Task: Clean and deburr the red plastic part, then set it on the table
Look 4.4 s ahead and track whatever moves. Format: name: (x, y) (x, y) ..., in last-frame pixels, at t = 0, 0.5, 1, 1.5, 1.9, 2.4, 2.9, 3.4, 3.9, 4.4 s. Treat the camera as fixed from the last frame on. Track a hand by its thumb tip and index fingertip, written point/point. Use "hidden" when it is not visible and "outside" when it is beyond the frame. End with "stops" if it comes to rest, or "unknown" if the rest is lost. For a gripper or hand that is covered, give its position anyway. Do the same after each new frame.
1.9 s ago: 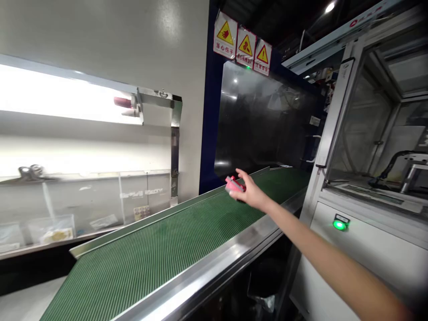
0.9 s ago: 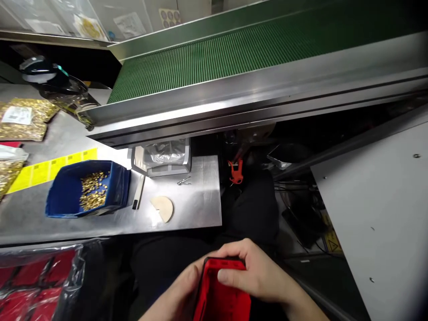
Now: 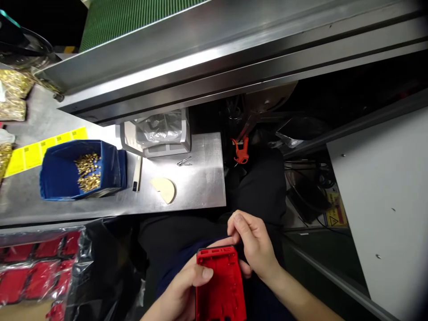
red and black plastic housing: (220, 285) (216, 282) (216, 284) (218, 288) (222, 290) (222, 293) (224, 298) (231, 305) (226, 307) (226, 306)
left hand: (213, 273)/(234, 244) (209, 267)/(227, 248) (208, 268)/(224, 250) (212, 280)/(230, 254) (214, 285)/(229, 240) (213, 290)/(226, 238) (218, 292)/(236, 247) (243, 302)/(240, 297) (239, 300)/(241, 296) (236, 297)/(241, 290)
right hand: (234, 215)/(229, 238) (229, 221)/(221, 239) (221, 224)/(211, 237) (225, 229)/(213, 239) (230, 218)/(220, 228) (233, 218)/(231, 231) (231, 221)/(229, 232) (217, 259)/(218, 273) (213, 262)/(203, 267) (216, 260)/(210, 267)

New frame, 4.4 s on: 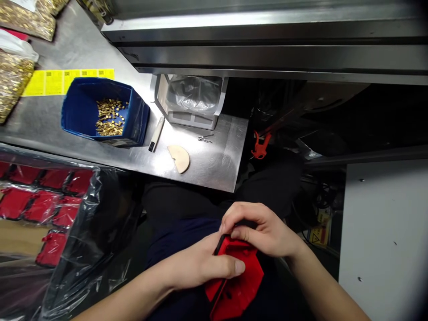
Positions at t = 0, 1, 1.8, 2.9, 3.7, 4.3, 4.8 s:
red and black plastic housing: (236, 275) (214, 263) (217, 255) (225, 254) (221, 259) (222, 261) (217, 248)
metal nail clipper: (205, 138) (205, 146) (228, 222) (226, 225) (217, 226) (245, 180) (216, 163)
left hand: (248, 269)/(248, 266) (199, 279)/(223, 217) (211, 268)/(232, 214) (221, 262)/(234, 215) (220, 263)/(241, 237) (213, 263)/(236, 222) (223, 269)/(225, 212)
right hand: (231, 232)/(225, 236) (207, 148)/(206, 145) (229, 230)/(226, 218) (232, 236)/(226, 228) (229, 233)/(218, 229) (240, 184)/(244, 178) (210, 168)/(217, 161)

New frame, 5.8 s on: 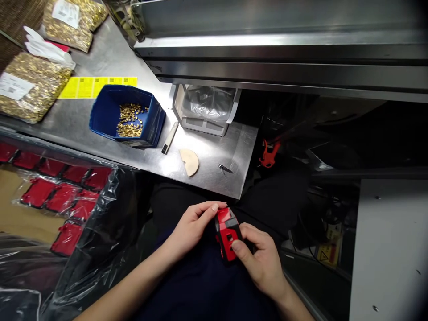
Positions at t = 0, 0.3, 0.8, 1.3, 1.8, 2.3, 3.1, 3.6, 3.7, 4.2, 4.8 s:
red and black plastic housing: (227, 234) (229, 232) (227, 232) (226, 228) (222, 227) (225, 215) (224, 225) (225, 233) (226, 233) (225, 233) (223, 226)
left hand: (220, 206)/(228, 206) (222, 217)/(232, 210) (215, 211)/(233, 212) (232, 257)/(211, 193) (212, 201)/(221, 196) (229, 238)/(225, 194) (223, 216)/(232, 216) (224, 211)/(235, 213) (224, 211)/(234, 213) (225, 211)/(234, 212) (220, 201)/(228, 203)
right hand: (231, 242)/(231, 255) (231, 238)/(231, 250) (227, 244)/(228, 252) (233, 262)/(229, 261) (236, 229)/(226, 231) (236, 211)/(225, 212) (225, 231)/(218, 226) (235, 218)/(234, 239) (240, 216)/(234, 237) (236, 217)/(232, 235) (223, 233)/(222, 235)

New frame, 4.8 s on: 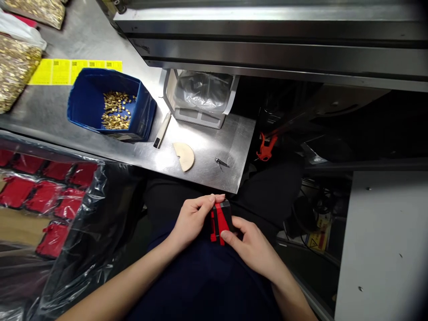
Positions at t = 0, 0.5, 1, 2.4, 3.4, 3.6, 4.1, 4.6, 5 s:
red and black plastic housing: (221, 222) (226, 209) hidden (183, 250) stops
beige half-round sponge: (185, 156) (185, 156) (185, 156) (199, 250) (202, 241) (198, 241) (201, 244) (200, 238) (195, 255)
left hand: (217, 197)/(226, 198) (227, 231)/(217, 183) (198, 214)/(211, 182) (182, 213)/(196, 219) (183, 215)/(196, 222) (183, 214)/(196, 222) stops
right hand: (221, 229)/(219, 230) (237, 201)/(233, 214) unknown

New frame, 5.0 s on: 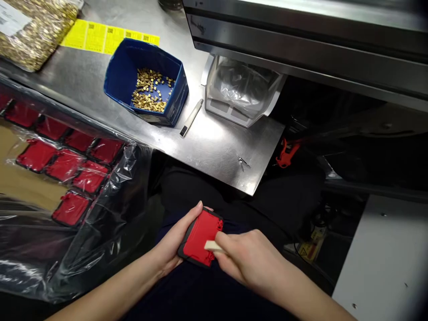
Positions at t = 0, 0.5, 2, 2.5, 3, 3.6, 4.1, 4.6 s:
red and black plastic housing: (201, 237) (192, 225) hidden hidden hidden (224, 155) (231, 154) (235, 153)
beige half-round sponge: (213, 246) (207, 198) hidden hidden (190, 132) stops
orange air blow gun: (287, 153) (287, 153) hidden hidden (289, 163) (273, 153) (272, 153) (271, 157)
left hand: (203, 202)/(214, 214) (190, 195)/(200, 208) unknown
right hand: (217, 241)/(221, 244) (205, 196)/(210, 198) (279, 226)/(286, 229) (303, 215)/(307, 221) (294, 159)/(288, 151) (283, 148)/(274, 143) (283, 149)/(273, 145) (284, 151)/(270, 143)

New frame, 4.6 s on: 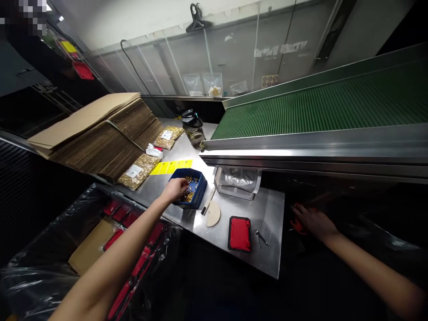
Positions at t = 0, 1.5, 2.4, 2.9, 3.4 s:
orange air blow gun: (298, 225) (311, 217) stops
small brass inserts: hidden (261, 295) (274, 276) (276, 279) (278, 282)
left hand: (191, 185)/(188, 186) (262, 301)/(264, 255) (275, 274)/(260, 240) (283, 286)/(267, 244) (284, 280)/(283, 291)
right hand: (309, 216)/(292, 208) (259, 294)/(250, 289) (277, 280)/(266, 265) (278, 288)/(267, 282) (284, 288)/(278, 286)

